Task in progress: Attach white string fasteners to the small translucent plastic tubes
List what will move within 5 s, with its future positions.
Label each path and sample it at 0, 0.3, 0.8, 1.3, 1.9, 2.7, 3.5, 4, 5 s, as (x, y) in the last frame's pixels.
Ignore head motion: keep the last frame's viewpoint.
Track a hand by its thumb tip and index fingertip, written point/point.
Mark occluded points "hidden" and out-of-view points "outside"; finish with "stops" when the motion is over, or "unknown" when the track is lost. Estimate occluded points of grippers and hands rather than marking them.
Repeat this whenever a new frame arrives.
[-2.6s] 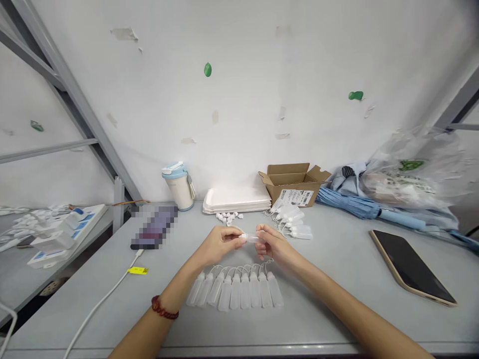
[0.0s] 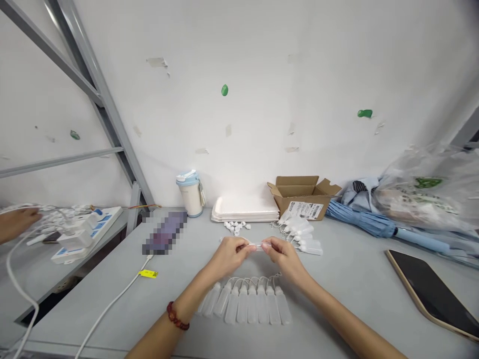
small translucent plastic tube: (258, 248) (279, 220) (293, 219) (290, 218) hidden hidden hidden hidden hidden
small translucent plastic tube: hidden (215, 262) (215, 262) (215, 262) (217, 265) (264, 235) (257, 244) (257, 240) (256, 245)
small white fastener cap: (251, 247) (271, 216) hidden hidden hidden hidden hidden hidden hidden
small white fastener cap: hidden hidden (235, 228) (232, 223) (219, 223) (246, 239) stops
left hand: (255, 247)/(248, 260) (230, 226)/(233, 229) (233, 233)/(239, 232) (232, 225)/(234, 223) (221, 225)/(223, 222) (249, 239)/(249, 235) (250, 242)/(257, 235) (250, 242)/(256, 242) (251, 239)/(250, 238)
right hand: (262, 244)/(262, 252) (284, 222)/(277, 218) (298, 218)/(291, 212) (295, 221)/(285, 216) (220, 266)/(213, 273) (263, 244)/(258, 244) (260, 249)/(255, 253) (258, 248)/(255, 235) (260, 242)/(264, 241)

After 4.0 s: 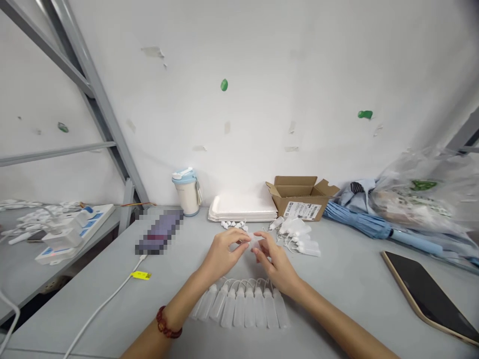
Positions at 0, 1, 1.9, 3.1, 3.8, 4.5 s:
small translucent plastic tube: (254, 241) (254, 246) (258, 250) (257, 251) (258, 246) (262, 247)
small white fastener cap: (248, 240) (247, 242) (250, 249) (250, 250) (249, 245) (257, 249)
left hand: (247, 244)/(254, 244) (249, 241)/(248, 239) (254, 243)/(251, 261) (255, 243)/(252, 263) (252, 239)/(248, 258) (260, 248)/(257, 263)
right hand: (255, 250)/(252, 236) (259, 244)/(262, 243) (261, 240)/(266, 244) (262, 239)/(267, 246) (256, 248)/(256, 244) (265, 240)/(266, 250)

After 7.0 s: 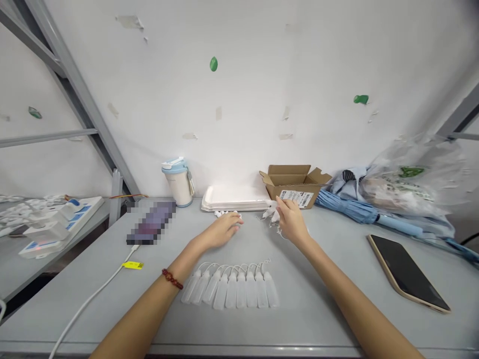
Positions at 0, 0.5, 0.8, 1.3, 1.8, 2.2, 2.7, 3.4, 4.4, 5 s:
small translucent plastic tube: (272, 291) (272, 291) (272, 291) (272, 291) (274, 272) (262, 238) (252, 239) (247, 232) (248, 241) (250, 243)
small white fastener cap: hidden (232, 230) (222, 231) (223, 233) (230, 237) (236, 237) (238, 231) (239, 230) stops
left hand: (237, 227)/(244, 227) (230, 231)/(239, 233) (224, 233)/(227, 230) (226, 235)/(226, 234) (234, 239)/(232, 238) (240, 239)/(237, 236) (241, 233)/(242, 229) (242, 231)/(240, 229) (242, 226)/(232, 230) (242, 230)/(241, 239)
right hand: (279, 207)/(274, 198) (289, 214)/(279, 201) (289, 212)/(282, 201) (282, 268)/(274, 274) (272, 268)/(270, 272) (261, 240)/(257, 238) (252, 245)/(244, 247) (257, 236)/(250, 242) (251, 238)/(254, 241) (251, 239)/(253, 242)

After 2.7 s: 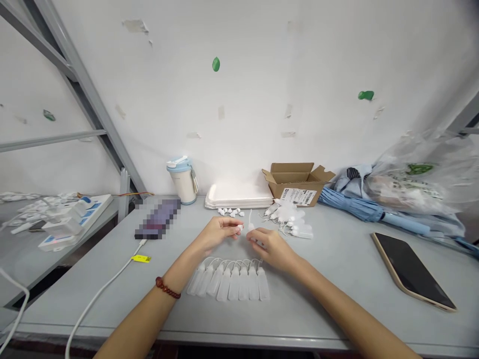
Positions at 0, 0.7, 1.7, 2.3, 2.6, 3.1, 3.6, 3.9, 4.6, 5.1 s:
small translucent plastic tube: (254, 235) (249, 228) (250, 237) (252, 239) (250, 237) (251, 226) (249, 231) stops
left hand: (243, 229)/(244, 225) (244, 227)/(242, 225) (244, 223)/(235, 226) (244, 226)/(243, 235) (244, 228)/(241, 238) (243, 226)/(242, 230) (244, 224)/(243, 243) stops
right hand: (254, 242)/(246, 243) (259, 233)/(252, 238) (253, 234)/(255, 237) (253, 235)/(254, 238) (254, 233)/(256, 234) (255, 228)/(256, 224) (256, 230)/(254, 231) (256, 229)/(258, 239) (255, 225)/(260, 243) (255, 225)/(259, 239)

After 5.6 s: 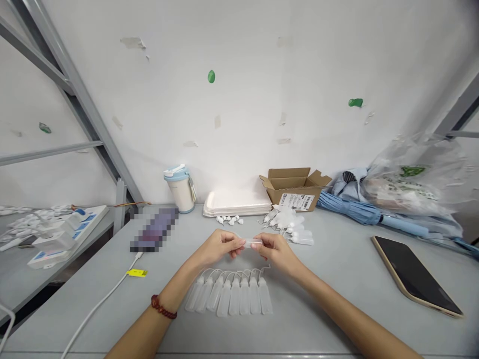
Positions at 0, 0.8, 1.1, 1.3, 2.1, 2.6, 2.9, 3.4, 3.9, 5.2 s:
small translucent plastic tube: (253, 242) (286, 217) (301, 218) (301, 221) (302, 221) hidden hidden hidden hidden hidden
small translucent plastic tube: (265, 297) (265, 297) (265, 297) (265, 297) (265, 297) (265, 297) (267, 300) (271, 259) (255, 242) (254, 239)
small white fastener cap: hidden hidden hidden hidden (228, 232) (228, 233) (228, 233) (228, 234) (240, 237) (246, 239)
left hand: (246, 241)/(242, 253) (231, 232)/(237, 224) (226, 232)/(234, 229) (225, 232)/(233, 230) (225, 234)/(234, 229) (225, 232)/(232, 231) (224, 233)/(232, 231) (229, 235)/(235, 231) (244, 238)/(242, 235) (247, 237)/(249, 239)
right hand: (252, 243)/(254, 251) (286, 215)/(290, 223) (301, 224)/(305, 224) (302, 226)/(304, 224) (303, 229)/(304, 225) (283, 292)/(265, 276) (283, 313)/(265, 303) (272, 267)/(269, 265) (262, 256)/(254, 259) (259, 237)/(255, 237)

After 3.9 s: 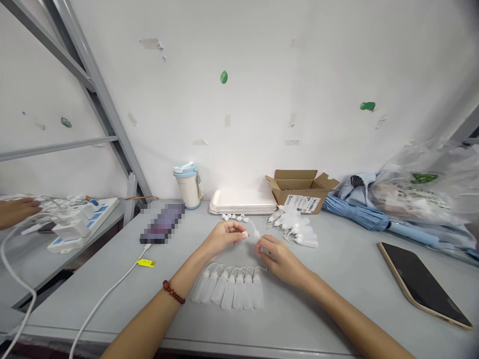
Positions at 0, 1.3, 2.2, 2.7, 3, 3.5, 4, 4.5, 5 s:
small white fastener cap: (245, 234) (251, 236) (252, 238) (253, 240) (251, 235) (253, 237) (252, 233) (251, 236) (252, 239)
left hand: (249, 236)/(247, 233) (252, 234)/(254, 237) (256, 233)/(258, 249) (257, 240)/(256, 243) (253, 231)/(253, 244) (257, 239)/(254, 247) (253, 230)/(252, 244) (252, 230)/(250, 247) (254, 238)/(253, 248)
right hand: (266, 253)/(258, 257) (264, 235)/(260, 235) (268, 228)/(261, 237) (266, 231)/(262, 239) (265, 234)/(264, 231) (267, 232)/(267, 242) (265, 238)/(262, 231) (263, 239)/(261, 246) (265, 236)/(269, 253)

